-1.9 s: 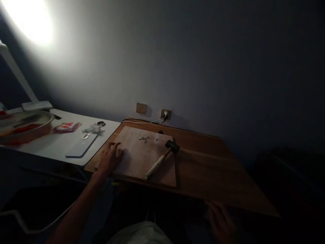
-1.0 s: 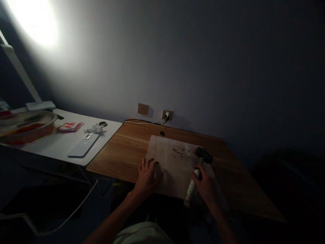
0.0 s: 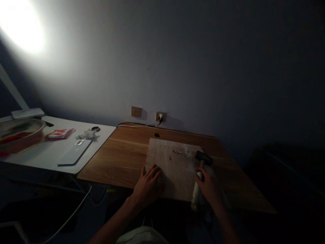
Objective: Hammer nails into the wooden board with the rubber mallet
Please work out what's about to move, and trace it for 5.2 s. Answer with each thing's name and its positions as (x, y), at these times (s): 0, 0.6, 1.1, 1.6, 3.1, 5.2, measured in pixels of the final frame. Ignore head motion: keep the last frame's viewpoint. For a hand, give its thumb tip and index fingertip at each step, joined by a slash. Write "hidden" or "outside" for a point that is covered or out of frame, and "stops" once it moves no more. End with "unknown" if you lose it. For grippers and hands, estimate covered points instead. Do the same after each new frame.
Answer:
rubber mallet: (200, 174) (201, 175) (169, 159) (208, 171) (189, 157) (190, 162)
wooden board: (181, 168) (183, 170) (185, 171) (179, 169) (158, 168) (154, 168)
small metal nail: hidden hidden hidden hidden (148, 154) (175, 146)
left hand: (162, 185)/(163, 174) (164, 185)/(166, 175) (168, 184)/(165, 169) (166, 176)/(167, 166) (143, 157)/(149, 155) (173, 147)/(174, 147)
right hand: (196, 174)/(195, 170) (196, 174)/(195, 170) (166, 164)/(164, 160) (203, 171)/(202, 168) (183, 154)/(185, 157) (186, 159)/(187, 159)

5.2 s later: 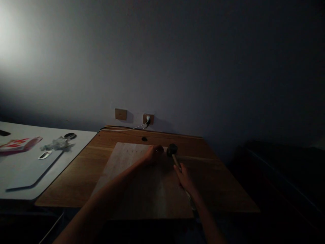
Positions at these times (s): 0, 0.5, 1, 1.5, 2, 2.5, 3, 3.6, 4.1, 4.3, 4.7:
rubber mallet: (179, 167) (179, 167) (179, 168) (178, 166) (176, 164) (172, 167) stops
left hand: (161, 152)/(163, 153) (161, 153)/(164, 154) (161, 154)/(165, 154) (162, 153)/(166, 150) (161, 154)/(165, 149) (162, 155)/(165, 149) (162, 154)/(165, 148) (155, 167)/(153, 163) (156, 164)/(156, 162) (156, 158)/(158, 157) (155, 155)/(160, 153)
right hand: (175, 165)/(176, 164) (173, 164)/(175, 165) (173, 165)/(175, 164) (174, 163)/(175, 165) (172, 163)/(173, 166) (169, 164)/(169, 169) (168, 165)/(169, 170) (169, 164)/(169, 163) (169, 165)/(169, 162) (169, 164)/(170, 163) (169, 164)/(170, 168)

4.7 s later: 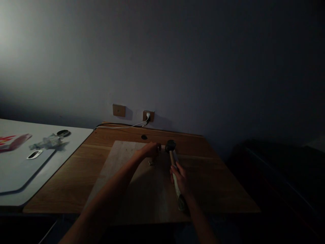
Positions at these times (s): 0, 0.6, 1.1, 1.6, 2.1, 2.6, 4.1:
rubber mallet: (174, 167) (174, 166) (174, 167) (174, 166) (171, 165) (170, 167) (177, 174)
left hand: (155, 154)/(160, 152) (156, 150)/(161, 149) (156, 153)/(159, 152) (155, 153)/(159, 152) (157, 154)/(161, 148) (156, 153)/(160, 147) (150, 151)/(153, 150)
right hand: (171, 164)/(172, 168) (171, 165)/(171, 170) (170, 165)/(171, 168) (170, 164)/(170, 166) (165, 162)/(167, 163) (164, 164)/(165, 164) (174, 170)/(173, 170)

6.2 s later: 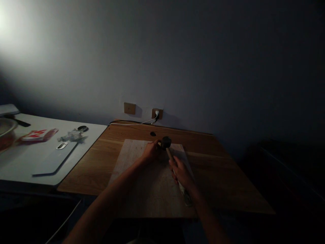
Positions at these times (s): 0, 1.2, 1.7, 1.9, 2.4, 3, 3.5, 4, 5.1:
rubber mallet: (173, 162) (182, 169) (179, 169) (178, 168) (168, 161) (167, 161) (181, 168) (181, 170) (177, 171)
left hand: (159, 150)/(162, 143) (154, 146)/(156, 146) (153, 149)/(156, 149) (153, 149)/(156, 149) (154, 149)/(157, 144) (155, 150)/(157, 142) (162, 159)/(166, 160) (153, 151)/(158, 151) (148, 148)/(153, 147)
right hand: (168, 160)/(168, 162) (178, 165)/(178, 169) (175, 165)/(176, 171) (175, 165)/(175, 170) (164, 159)/(164, 161) (163, 161)/(164, 163) (176, 165)/(177, 163) (176, 167)/(176, 168) (173, 168)/(174, 172)

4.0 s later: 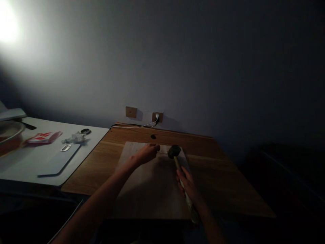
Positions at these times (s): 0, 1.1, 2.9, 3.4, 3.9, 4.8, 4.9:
rubber mallet: (180, 172) (176, 173) (160, 162) (161, 163) (174, 169) (176, 173) (176, 173)
small metal nail: (159, 149) (153, 148) (149, 147) (149, 148) stops
left hand: (153, 153)/(158, 154) (149, 151)/(153, 149) (148, 152)/(152, 145) (149, 152)/(151, 145) (151, 153)/(154, 147) (159, 164)/(161, 167) (156, 161)/(160, 164)
right hand: (175, 169)/(176, 170) (172, 170)/(173, 174) (156, 160)/(157, 161) (156, 160)/(157, 161) (169, 167)/(170, 168) (172, 169)/(173, 171) (172, 169)/(173, 172)

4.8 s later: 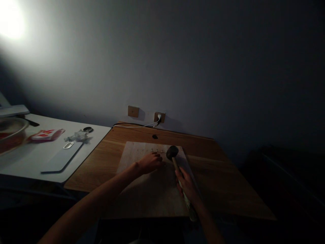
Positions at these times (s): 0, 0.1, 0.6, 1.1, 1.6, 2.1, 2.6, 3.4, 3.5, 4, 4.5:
rubber mallet: (178, 173) (178, 173) (178, 173) (178, 173) (179, 173) (179, 174) (179, 173) (167, 164) (164, 164) (159, 162) (158, 163)
left hand: (161, 164)/(162, 166) (158, 161)/(161, 163) (144, 149)/(147, 149) (144, 149)/(147, 148) (144, 150)/(146, 149) (143, 150)/(146, 150) (143, 151)/(146, 151) (144, 151)/(148, 150) (145, 151)/(148, 150) (144, 151)/(149, 143) (145, 152)/(148, 144)
right hand: (174, 170)/(174, 172) (174, 169)/(174, 172) (174, 170)/(175, 174) (174, 170)/(175, 175) (174, 170)/(175, 175) (174, 170)/(176, 175) (174, 170)/(175, 174) (162, 162)/(163, 166) (159, 161)/(160, 164) (154, 159)/(154, 161) (153, 160)/(153, 161)

